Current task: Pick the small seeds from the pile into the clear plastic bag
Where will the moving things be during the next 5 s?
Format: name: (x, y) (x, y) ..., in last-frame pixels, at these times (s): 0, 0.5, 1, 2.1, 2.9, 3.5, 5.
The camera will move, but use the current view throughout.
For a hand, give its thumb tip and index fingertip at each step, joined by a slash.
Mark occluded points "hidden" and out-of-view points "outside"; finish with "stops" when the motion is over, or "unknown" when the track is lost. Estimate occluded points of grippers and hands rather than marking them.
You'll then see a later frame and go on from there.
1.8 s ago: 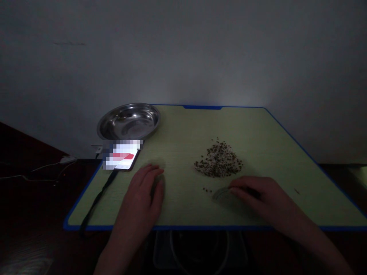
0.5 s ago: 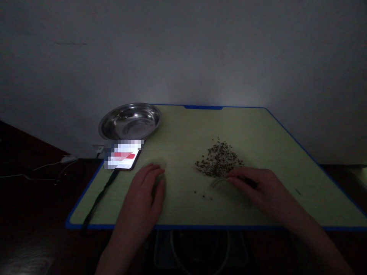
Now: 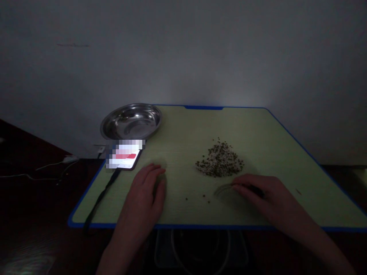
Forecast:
clear plastic protractor: (231, 196) (228, 198) (223, 202) (217, 195) (212, 197) (199, 186) (222, 161)
pile of mixed seeds and grains: (220, 161) (220, 161) (220, 161) (220, 161) (220, 161) (220, 161) (214, 154)
right hand: (232, 188)/(229, 195) (230, 189)/(226, 195) (225, 191)/(224, 199) (222, 185)/(218, 191) (217, 187)/(212, 191) (199, 177)/(199, 182) (222, 153)/(223, 156)

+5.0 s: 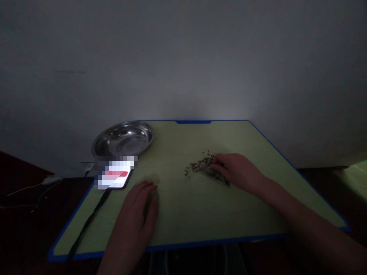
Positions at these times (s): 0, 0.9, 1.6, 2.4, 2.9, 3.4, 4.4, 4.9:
clear plastic protractor: (213, 173) (203, 140) (170, 165) (191, 146) (168, 175) (164, 195) (151, 194) (162, 187)
pile of mixed seeds and grains: (206, 167) (212, 161) stops
left hand: (155, 200)/(157, 188) (153, 200)/(156, 189) (148, 200)/(152, 187) (143, 198)/(143, 184) (130, 196)/(137, 190) (128, 196)/(135, 192) (122, 201)/(117, 201) (127, 207)/(133, 216)
right hand: (213, 166)/(214, 169) (202, 135)/(202, 134) (165, 157)/(165, 157) (187, 142)/(186, 138) (166, 169)/(165, 169) (162, 189)/(160, 190) (148, 188)/(149, 187) (158, 181)/(158, 182)

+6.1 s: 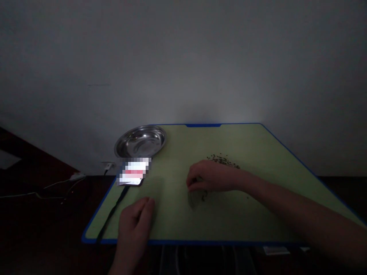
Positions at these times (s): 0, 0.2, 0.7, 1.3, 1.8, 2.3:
clear plastic protractor: (194, 199) (204, 189) (235, 196) (224, 199) (219, 218) (220, 221)
left hand: (150, 200)/(146, 222) (154, 200)/(149, 222) (159, 202)/(154, 225) (160, 202)/(156, 226) (162, 202)/(155, 226) (166, 205)/(157, 228)
right hand: (189, 190)/(189, 190) (200, 180)/(201, 181) (233, 185)/(233, 191) (219, 187)/(219, 192) (211, 207)/(212, 211) (215, 212)/(216, 217)

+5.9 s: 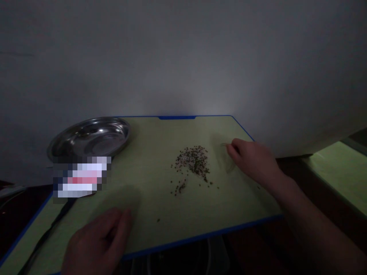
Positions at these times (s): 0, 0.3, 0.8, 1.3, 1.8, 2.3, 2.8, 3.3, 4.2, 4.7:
clear plastic protractor: (227, 157) (237, 194) (224, 196) (221, 198) (209, 195) (198, 221) (183, 203) (177, 227) (165, 238) (196, 187)
left hand: (126, 214)/(119, 241) (128, 214)/(123, 237) (129, 215)/(121, 239) (129, 215)/(120, 243) (128, 214)/(120, 242) (129, 214)/(119, 244) (127, 215)/(117, 247) stops
right hand: (229, 146)/(234, 156) (236, 179)/(248, 192) (222, 182)/(232, 191) (217, 184)/(230, 193) (202, 184)/(210, 188) (186, 213)/(193, 213) (171, 199)/(180, 199) (166, 222)/(174, 219) (152, 239)/(166, 230) (193, 174)/(202, 184)

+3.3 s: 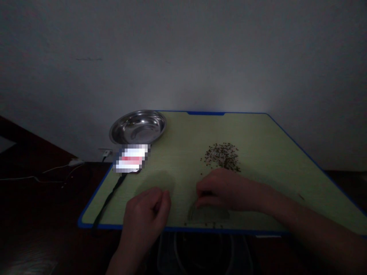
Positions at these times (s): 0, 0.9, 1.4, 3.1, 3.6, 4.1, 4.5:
clear plastic protractor: (208, 212) (198, 219) (230, 179) (202, 154) (207, 147) (207, 150) (205, 152)
right hand: (197, 206)/(204, 206) (187, 217)/(198, 213) (228, 166)/(235, 177) (197, 143)/(192, 141) (205, 139)/(200, 139) (206, 141)/(201, 142) (206, 143)/(202, 144)

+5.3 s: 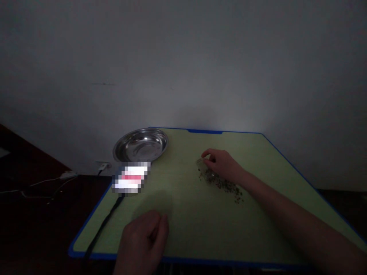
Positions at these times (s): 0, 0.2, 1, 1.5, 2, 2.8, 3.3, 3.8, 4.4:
clear plastic protractor: (205, 169) (203, 170) (193, 200) (198, 229) (210, 246) (236, 202) (263, 187) (246, 206) (263, 223)
pile of mixed seeds and grains: (220, 183) (224, 175) stops
left hand: (162, 216)/(156, 242) (162, 217)/(156, 243) (155, 215)/(149, 245) (157, 215)/(149, 244) stops
right hand: (205, 161)/(201, 159) (199, 160)/(198, 162) (186, 193)/(185, 193) (189, 221)/(187, 221) (198, 236)/(195, 236) (231, 188)/(230, 192) (256, 178)/(257, 183) (241, 192)/(246, 200) (254, 208)/(260, 218)

